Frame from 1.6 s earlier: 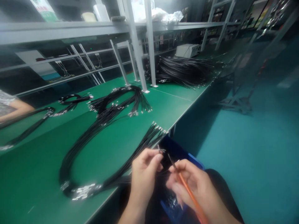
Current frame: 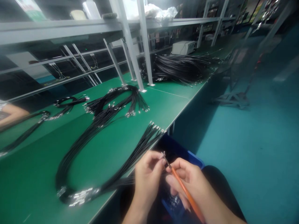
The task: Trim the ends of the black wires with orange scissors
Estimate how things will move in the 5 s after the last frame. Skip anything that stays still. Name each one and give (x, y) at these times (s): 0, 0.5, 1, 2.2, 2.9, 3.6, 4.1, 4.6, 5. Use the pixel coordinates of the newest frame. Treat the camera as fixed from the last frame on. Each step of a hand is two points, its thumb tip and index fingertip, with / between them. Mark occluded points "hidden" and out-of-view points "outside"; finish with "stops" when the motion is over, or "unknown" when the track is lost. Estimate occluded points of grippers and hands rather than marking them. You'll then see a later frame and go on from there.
orange scissors: (184, 188) (190, 174) (187, 161) (198, 186) (191, 180) (171, 168) (169, 185) (193, 157) (192, 157)
black wire strands: (164, 157) (165, 157) (169, 158) (165, 155) (167, 158) (156, 169) hidden hidden hidden
black wire strands: hidden hidden hidden hidden hidden hidden (146, 155) (175, 154) (175, 156)
left hand: (164, 160)/(164, 161) (164, 160)/(164, 161) (172, 165)/(171, 161) (164, 158)/(167, 158) (164, 160)/(168, 161) (144, 158)/(146, 157) (145, 159)/(147, 155) (174, 157)/(174, 159) (175, 160)/(176, 163)
right hand: (164, 174)/(168, 176) (172, 167)/(178, 160) (171, 150)/(179, 145) (179, 188)/(176, 175) (173, 184)/(174, 176) (170, 162)/(167, 158) (166, 179)/(164, 176) (180, 151)/(185, 143) (178, 150)/(185, 143)

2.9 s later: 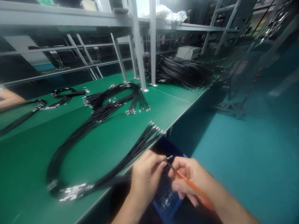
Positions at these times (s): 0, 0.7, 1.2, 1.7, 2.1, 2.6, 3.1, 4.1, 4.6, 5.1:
orange scissors: (189, 182) (168, 170) (164, 186) (192, 160) (191, 160) (184, 163) (183, 165) (180, 163) (180, 160) (180, 163)
black wire strands: (166, 159) (153, 170) hidden hidden hidden hidden hidden hidden hidden hidden
black wire strands: hidden hidden (144, 154) (174, 156) (174, 158) (170, 157) (167, 160) (165, 157) (163, 154) (162, 154)
left hand: (163, 161)/(166, 162) (141, 157)/(143, 157) (143, 158)/(145, 154) (173, 158)/(173, 161) (173, 161)/(174, 165) (173, 159)/(170, 155) (167, 155)/(167, 160) (160, 155)/(161, 150) (162, 158)/(163, 163) (162, 157)/(160, 162)
right hand: (171, 185)/(171, 177) (167, 163)/(165, 159) (161, 180)/(160, 177) (179, 153)/(184, 145) (178, 152)/(185, 146) (172, 154)/(178, 149) (172, 157)/(175, 151) (171, 155)/(175, 149) (169, 150)/(174, 145) (168, 152)/(175, 145)

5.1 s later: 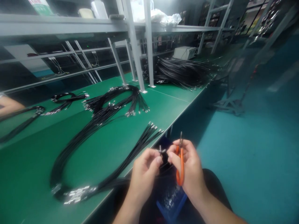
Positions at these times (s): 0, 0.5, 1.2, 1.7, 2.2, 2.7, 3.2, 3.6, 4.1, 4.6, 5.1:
orange scissors: (180, 161) (172, 160) (180, 181) (179, 179) (181, 185) (180, 184) (188, 167) (186, 167) (189, 174) (188, 177) (170, 168)
black wire strands: (163, 154) (164, 156) (159, 154) (161, 154) (162, 155) (164, 155) (170, 156) (170, 159) (164, 155) (165, 157) (157, 171)
left hand: (162, 157)/(161, 162) (164, 160)/(166, 159) (160, 156)/(162, 157) (163, 157)/(165, 159) (162, 158)/(163, 158) (163, 158)/(164, 160) (167, 160)/(168, 163) (168, 162)/(169, 166) (163, 158)/(163, 164) (163, 159)/(164, 164) (148, 156)/(150, 157)
right hand: (168, 151)/(175, 144) (167, 157)/(167, 152) (162, 175)/(164, 172) (161, 169)/(163, 170) (164, 177)/(167, 177) (163, 174)/(166, 175) (174, 156)/(179, 150) (170, 156)/(177, 148) (178, 180)/(171, 172) (173, 182)/(172, 175) (169, 165)/(167, 163)

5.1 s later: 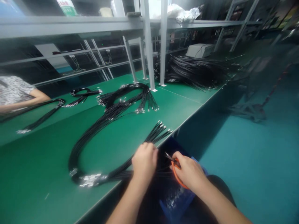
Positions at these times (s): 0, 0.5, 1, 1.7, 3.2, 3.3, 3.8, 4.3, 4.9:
orange scissors: (177, 168) (185, 164) (204, 161) (198, 161) (192, 166) (193, 165) (192, 164) (191, 159) (187, 164)
black wire strands: hidden (148, 147) (185, 156) (181, 156) (178, 159) (177, 158) (177, 157) (177, 159) (176, 156)
left hand: (156, 154)/(157, 154) (146, 147)/(146, 146) (181, 157)/(183, 162) (181, 160)/(182, 164) (178, 156)/(177, 160) (177, 156)/(175, 161) (172, 156)/(173, 154) (179, 162)/(176, 166) (176, 159)/(174, 164)
right hand: (176, 165)/(174, 163) (180, 157)/(182, 150) (189, 154)/(197, 147) (186, 152)/(191, 146) (180, 158)/(184, 151) (180, 158)/(184, 150) (183, 156)/(186, 149) (179, 150)/(186, 143) (179, 155)/(186, 147)

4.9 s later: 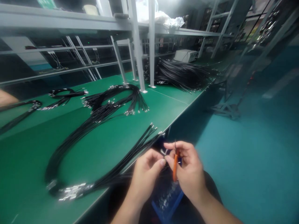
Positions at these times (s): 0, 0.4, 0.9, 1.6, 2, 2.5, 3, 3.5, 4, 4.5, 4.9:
orange scissors: (175, 162) (180, 161) (179, 158) (178, 166) (173, 162) (173, 162) (172, 161) (178, 183) (176, 180) (178, 185) (177, 181)
black wire strands: (164, 156) (164, 155) (165, 157) (165, 156) (164, 156) (162, 155) (161, 153) (157, 153) (160, 154) stops
left hand: (165, 158)/(163, 164) (164, 158)/(161, 164) (166, 160)/(163, 166) (164, 158)/(162, 163) (164, 160)/(163, 165) (154, 153)/(158, 148) (160, 156)/(159, 162) (156, 155)/(157, 156) (160, 157)/(161, 158) stops
right hand: (168, 155)/(174, 146) (169, 152)/(177, 145) (167, 151)/(174, 144) (169, 156)/(175, 147) (168, 159)/(167, 153) (170, 157)/(167, 154) (169, 156)/(168, 152) (160, 175)/(161, 171) (158, 167)/(161, 169) (161, 177)/(163, 175) (160, 170)/(162, 174)

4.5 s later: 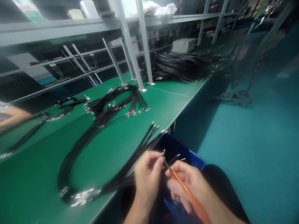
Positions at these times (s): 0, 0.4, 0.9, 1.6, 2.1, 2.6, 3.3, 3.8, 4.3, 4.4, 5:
orange scissors: (184, 187) (182, 183) (189, 159) (185, 177) (184, 187) (180, 186) (168, 165) (190, 157) (190, 155) (190, 155) (183, 159)
black wire strands: (163, 155) (164, 155) (170, 157) (161, 162) (160, 158) (161, 157) (157, 167) hidden hidden hidden hidden
black wire strands: hidden hidden hidden hidden hidden hidden (151, 145) (170, 139) (174, 154) (174, 154) (169, 153)
left hand: (161, 158)/(162, 158) (162, 158)/(164, 159) (167, 161)/(169, 163) (159, 161)/(160, 162) (160, 160)/(161, 160) (161, 161)/(162, 162) (146, 156)/(149, 155) (170, 147)/(174, 140) (174, 156)/(175, 160) (174, 156)/(176, 160) (171, 156)/(168, 155)
right hand: (165, 179)/(167, 177) (164, 172)/(166, 176) (174, 155)/(180, 143) (167, 168)/(171, 156) (161, 178)/(164, 175) (160, 179)/(164, 174) (167, 161)/(165, 157) (175, 149)/(181, 141) (177, 148)/(183, 140) (177, 148)/(183, 141) (171, 152)/(177, 146)

